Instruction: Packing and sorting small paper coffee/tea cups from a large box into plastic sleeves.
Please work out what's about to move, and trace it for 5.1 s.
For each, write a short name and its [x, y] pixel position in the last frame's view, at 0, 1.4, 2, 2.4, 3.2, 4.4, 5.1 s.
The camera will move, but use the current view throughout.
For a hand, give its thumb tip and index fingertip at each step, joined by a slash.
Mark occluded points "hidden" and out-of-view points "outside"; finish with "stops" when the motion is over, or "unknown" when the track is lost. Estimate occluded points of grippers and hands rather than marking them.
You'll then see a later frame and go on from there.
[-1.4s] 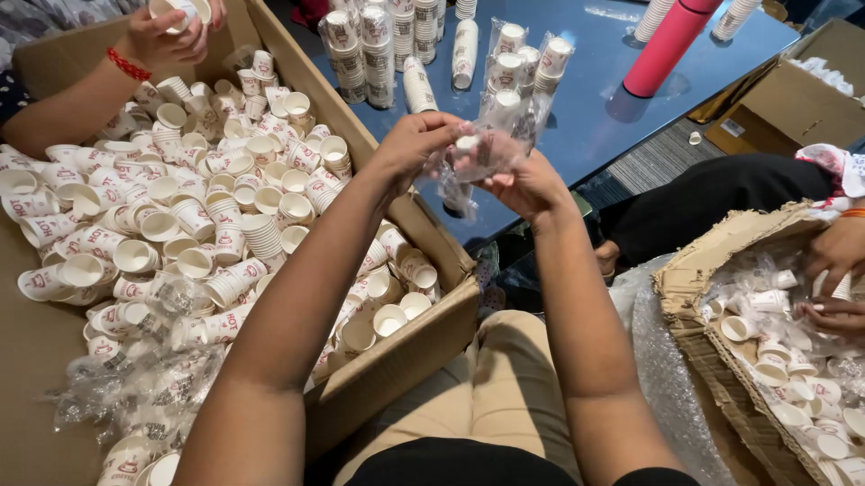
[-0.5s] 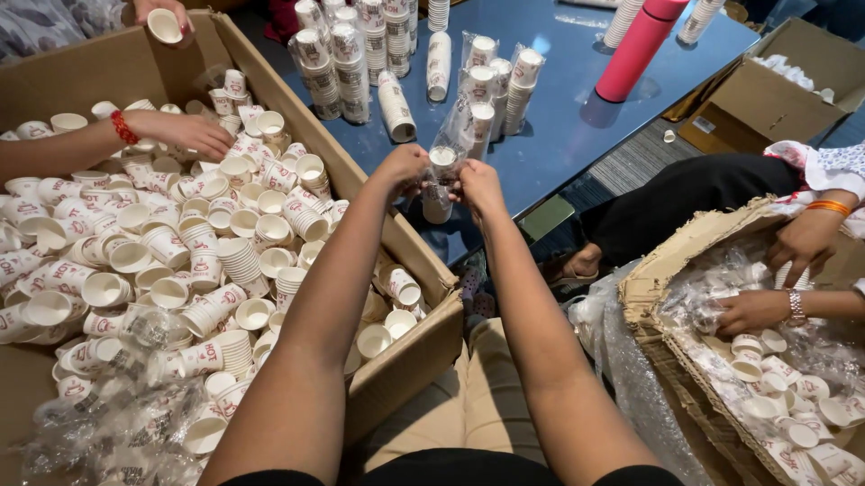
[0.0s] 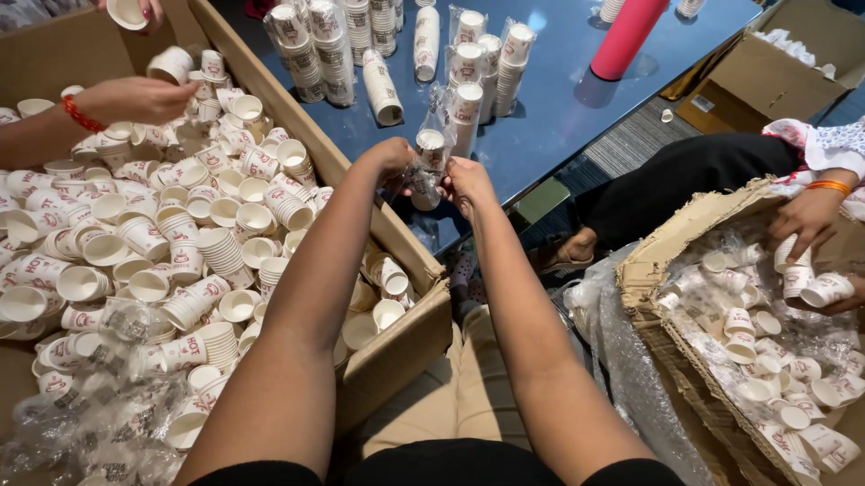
tall stack of paper cups: [428, 167] [425, 165] [435, 165] [437, 164] [401, 131] [450, 125] [508, 207]
clear plastic sleeve: [430, 159] [424, 175] [437, 167] [437, 165] [413, 133] [452, 128] [508, 204]
left hand: [420, 161]/[420, 166] [417, 191]/[410, 182] [460, 182]/[433, 130] [450, 195]/[436, 159] [439, 149]/[436, 131] [467, 188]/[457, 136] [481, 182]/[476, 137]
right hand: [444, 154]/[437, 166] [440, 181]/[438, 171] [427, 188]/[433, 167] [419, 201]/[435, 177] [454, 179]/[459, 147] [481, 178]/[482, 167] [498, 166]/[495, 162]

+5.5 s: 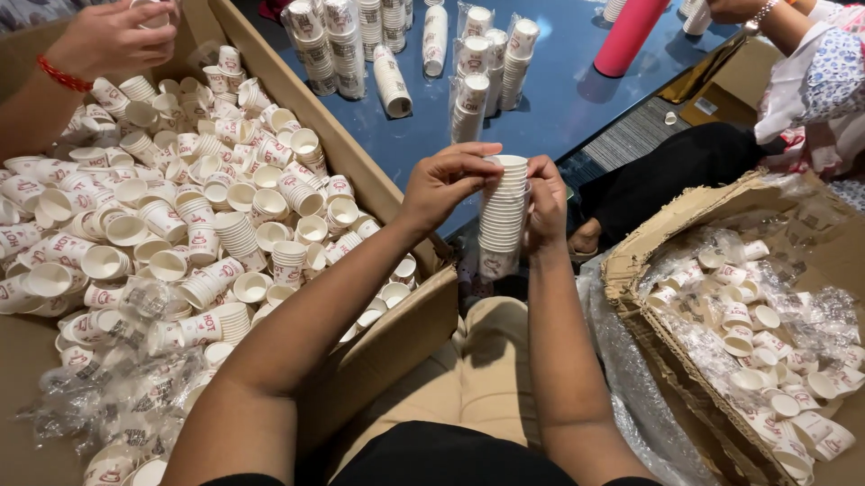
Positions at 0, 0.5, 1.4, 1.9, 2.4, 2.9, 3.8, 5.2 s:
tall stack of paper cups: [503, 213] [500, 209] [489, 242] [464, 249] [491, 250] [455, 244] [472, 268] [482, 235]
clear plastic sleeve: [503, 217] [500, 214] [489, 245] [464, 250] [491, 253] [466, 244] [490, 232] [489, 225]
left hand: [486, 178]/[494, 165] [479, 183]/[485, 171] [488, 179]/[491, 172] [495, 177]/[485, 186] [499, 196]/[492, 191] [483, 186]/[490, 181] [498, 242]/[492, 183] [495, 197]/[498, 182]
right hand: [525, 178]/[526, 172] [528, 171]/[529, 165] [520, 192]/[518, 190] [523, 216]/[519, 215] [511, 199]/[524, 194] [504, 212]/[498, 207] [555, 158]/[556, 144] [529, 178]/[522, 152]

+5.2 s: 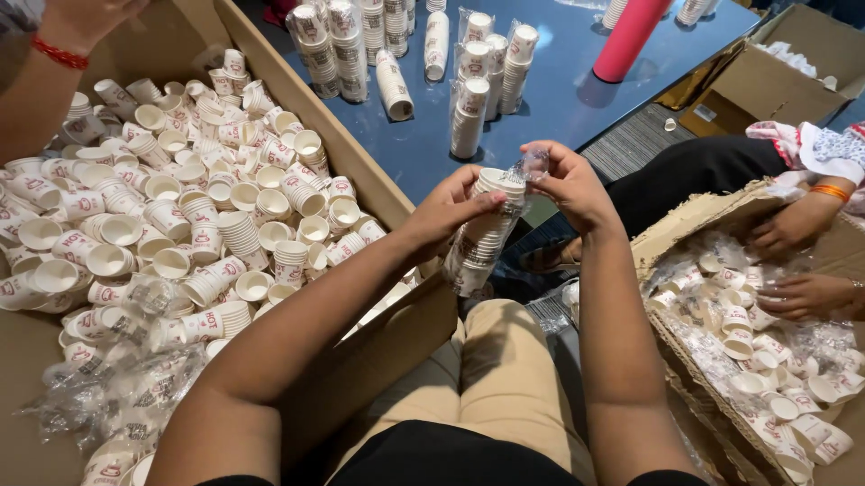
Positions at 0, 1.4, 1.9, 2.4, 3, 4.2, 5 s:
tall stack of paper cups: [484, 232] [457, 230] [445, 261] [433, 228] [434, 218] [509, 133] [511, 98]
clear plastic sleeve: [491, 223] [458, 223] [447, 254] [433, 228] [434, 218] [509, 133] [511, 98]
left hand: [497, 194]/[500, 180] [484, 181]/[449, 170] [457, 190]/[441, 193] [432, 160]/[427, 163] [444, 197]/[429, 177] [311, 333]/[290, 280] [314, 342]/[291, 287]
right hand: [530, 176]/[524, 150] [494, 156]/[476, 159] [462, 209]/[472, 182] [431, 236]/[457, 187] [428, 242]/[472, 171] [529, 135]/[521, 103] [486, 129]/[516, 121]

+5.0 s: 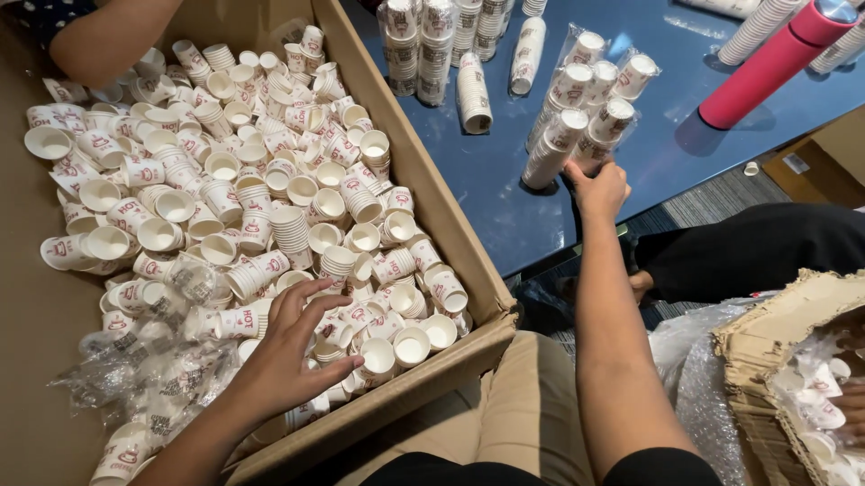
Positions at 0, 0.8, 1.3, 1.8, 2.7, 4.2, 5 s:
tall stack of paper cups: [601, 135] [605, 129] [600, 125] [596, 123] [576, 124] stops
clear plastic sleeve: [601, 135] [605, 129] [600, 125] [596, 123] [576, 124] stops
left hand: [358, 364]/[345, 301] [359, 362]/[346, 296] [356, 358]/[342, 297] [356, 355]/[342, 297] [177, 274]/[126, 231] [264, 300]/[231, 227] [270, 297]/[240, 253]
right hand: [565, 161]/[599, 159] [560, 178]/[617, 165] [571, 145]/[629, 139] [576, 160]/[596, 138] [369, 259]/[356, 238] [253, 271]/[236, 233] [347, 250]/[324, 232]

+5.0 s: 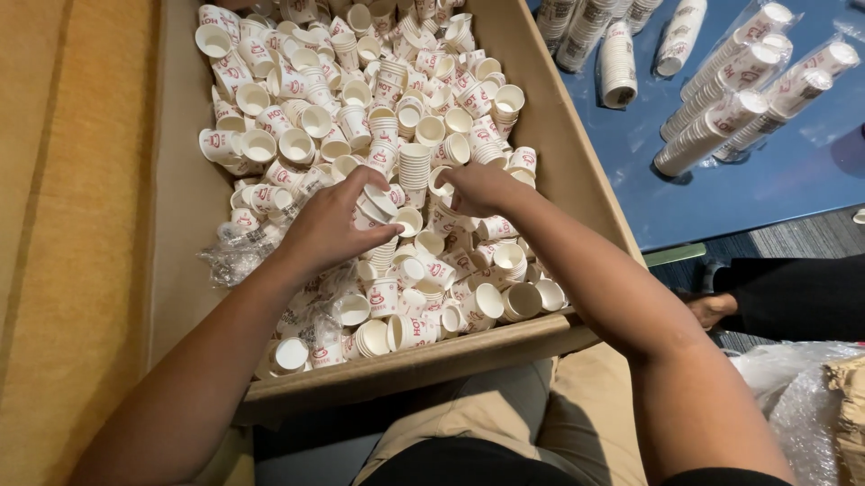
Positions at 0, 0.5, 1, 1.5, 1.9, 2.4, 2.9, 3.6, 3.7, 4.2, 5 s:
short stack of paper cups: [373, 208] [371, 211] [373, 204] [375, 209] [378, 212] [373, 211] [382, 212] [380, 216] [384, 217] [391, 220] [386, 210]
left hand: [399, 232]/[380, 184] [403, 237]/[376, 202] [400, 228]/[376, 154] [411, 228]/[379, 200] [414, 229]/[378, 205] [404, 232]/[380, 185] [413, 232]/[395, 192] [413, 239]/[396, 187] [417, 237]/[394, 194] [424, 250]/[405, 203] [408, 244]/[394, 160]
right hand: [459, 207]/[440, 185] [441, 220]/[437, 171] [386, 202]/[371, 168] [453, 226]/[465, 185] [443, 218]/[450, 169] [382, 208]/[361, 173] [454, 218]/[440, 181] [407, 169]/[395, 142] [431, 179]/[428, 155] [458, 206]/[462, 203] [394, 209]/[412, 217]

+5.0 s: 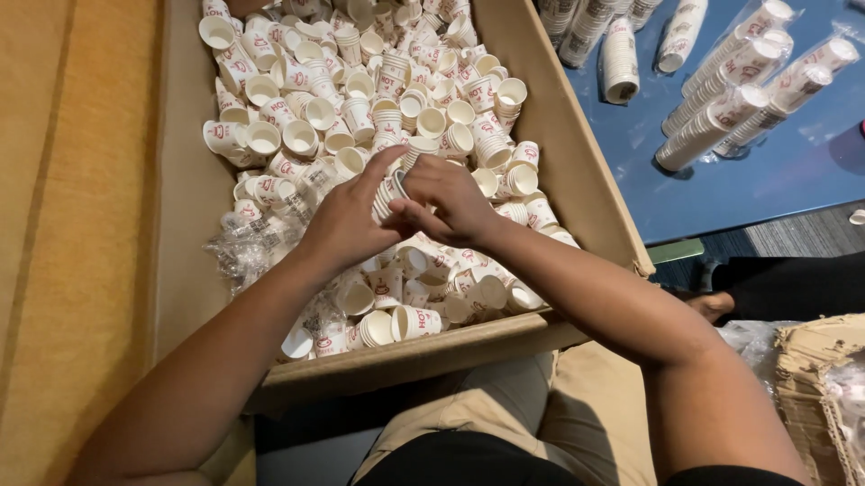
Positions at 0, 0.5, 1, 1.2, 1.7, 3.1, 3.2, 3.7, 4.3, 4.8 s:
left hand: [410, 232]/[396, 148] [422, 228]/[402, 181] [420, 228]/[404, 176] [427, 221]/[396, 147] [426, 225]/[407, 176] [423, 223]/[399, 154] [422, 222]/[388, 138] [423, 215]/[403, 173] [421, 223]/[391, 147] [427, 220]/[408, 169]
right hand: [397, 196]/[414, 205] [427, 179]/[412, 139] [455, 169]/[464, 127] [414, 152]/[412, 124] [467, 187]/[474, 144] [444, 130]/[460, 95] [402, 187]/[389, 145] [468, 214]/[459, 175] [424, 168]/[416, 129] [473, 244]/[480, 221]

